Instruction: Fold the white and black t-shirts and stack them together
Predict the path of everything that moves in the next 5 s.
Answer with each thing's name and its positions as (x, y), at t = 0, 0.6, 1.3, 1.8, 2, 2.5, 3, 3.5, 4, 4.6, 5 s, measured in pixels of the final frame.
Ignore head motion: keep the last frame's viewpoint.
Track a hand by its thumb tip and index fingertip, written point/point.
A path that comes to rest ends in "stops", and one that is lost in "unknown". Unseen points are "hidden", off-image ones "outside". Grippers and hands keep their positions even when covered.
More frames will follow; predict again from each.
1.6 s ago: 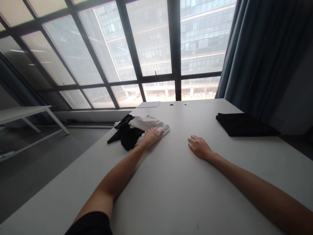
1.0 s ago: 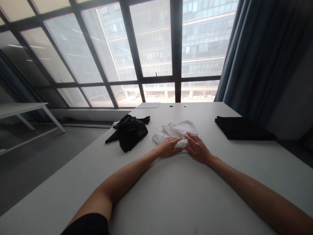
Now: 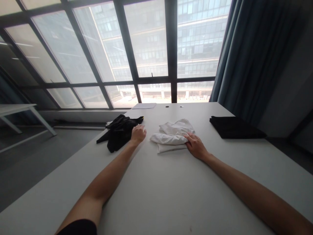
white t-shirt: (174, 136) (174, 134) (166, 133) (182, 140) (181, 142) (180, 141) (181, 142) (192, 143) (190, 144) (203, 147) (204, 149)
left hand: (146, 130)/(146, 127) (165, 141)/(165, 135) (155, 128)/(151, 130) (180, 153)/(186, 148) (175, 142)/(177, 141) (160, 131)/(160, 127) (177, 119)/(177, 118) (197, 123)/(204, 122) (179, 140)/(181, 139) (193, 154)/(198, 149) (193, 153)/(195, 146)
right hand: (187, 142)/(183, 136) (187, 142)/(185, 135) (191, 139)/(187, 137) (196, 132)/(192, 133) (196, 132)/(192, 134) (189, 135)/(188, 132) (189, 143)/(185, 134) (206, 131)/(203, 132) (198, 139)/(194, 136) (210, 132)/(208, 133) (196, 140)/(197, 138)

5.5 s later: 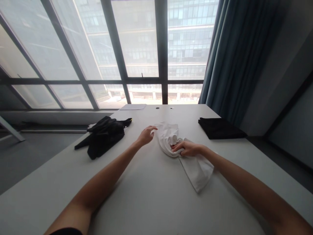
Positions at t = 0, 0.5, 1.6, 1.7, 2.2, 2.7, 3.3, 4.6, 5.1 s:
white t-shirt: (179, 150) (174, 143) (171, 137) (171, 138) (170, 141) (168, 134) (169, 136) (169, 150) (169, 159)
left hand: (154, 132)/(159, 129) (145, 146)/(147, 141) unknown
right hand: (182, 155)/(172, 151) (186, 154)/(184, 147) (196, 112)/(196, 110) (191, 113)/(191, 109) (188, 138)/(190, 135) (185, 128)/(185, 126) (191, 134)/(190, 133) (185, 149)/(187, 141) (188, 147)/(189, 141)

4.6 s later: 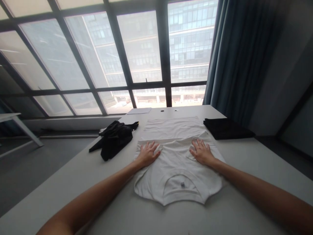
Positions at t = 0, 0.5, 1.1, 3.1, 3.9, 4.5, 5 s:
white t-shirt: (176, 150) (176, 159) (175, 157) (177, 162) (178, 165) (175, 160) (176, 160)
right hand: (191, 150)/(193, 142) (194, 147)/(195, 142) (193, 138)/(195, 134) (254, 144)/(248, 140) (217, 167)/(210, 159) (236, 148)/(229, 147) (221, 148)/(215, 146)

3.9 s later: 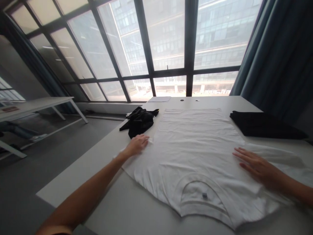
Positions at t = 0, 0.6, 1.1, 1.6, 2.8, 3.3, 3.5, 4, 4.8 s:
white t-shirt: (194, 154) (194, 149) (194, 149) (193, 149) (192, 148) (189, 148) (190, 148) (188, 149) (189, 145)
left hand: (148, 142)/(150, 140) (139, 142)/(142, 138) (149, 133)/(151, 126) (171, 139)/(171, 133) unknown
right hand: (239, 164)/(231, 154) (270, 148)/(261, 146) (248, 145)/(241, 142) (213, 146)/(212, 138) (196, 118)/(196, 116) (206, 117)/(208, 115) (194, 120)/(195, 117) (194, 119)/(196, 116) (205, 119)/(207, 116)

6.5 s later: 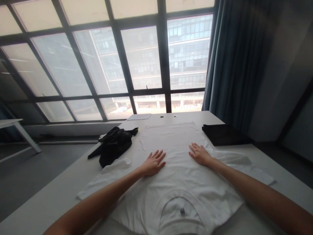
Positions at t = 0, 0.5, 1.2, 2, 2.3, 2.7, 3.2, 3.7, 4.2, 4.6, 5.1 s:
left hand: (166, 162)/(166, 153) (175, 177)/(175, 163) (174, 197)/(179, 179) (156, 168)/(155, 160) (153, 167)/(150, 157) (164, 176)/(166, 164) stops
right hand: (190, 152)/(190, 146) (178, 168)/(177, 157) (194, 170)/(190, 161) (191, 175)/(188, 165) (191, 175)/(188, 165) (193, 171)/(192, 161) (207, 160)/(206, 152) (229, 162)/(227, 156) (213, 178)/(208, 166) (212, 174)/(203, 162) (205, 180)/(199, 168)

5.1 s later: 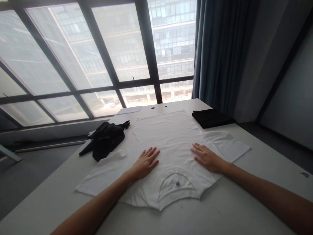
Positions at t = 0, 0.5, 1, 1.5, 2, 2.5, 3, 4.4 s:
right hand: (196, 158)/(191, 149) (195, 158)/(190, 150) (195, 158)/(190, 150) (201, 152)/(199, 144) (202, 151)/(200, 143) (200, 152)/(198, 144) (197, 157)/(193, 148) (194, 171)/(185, 157)

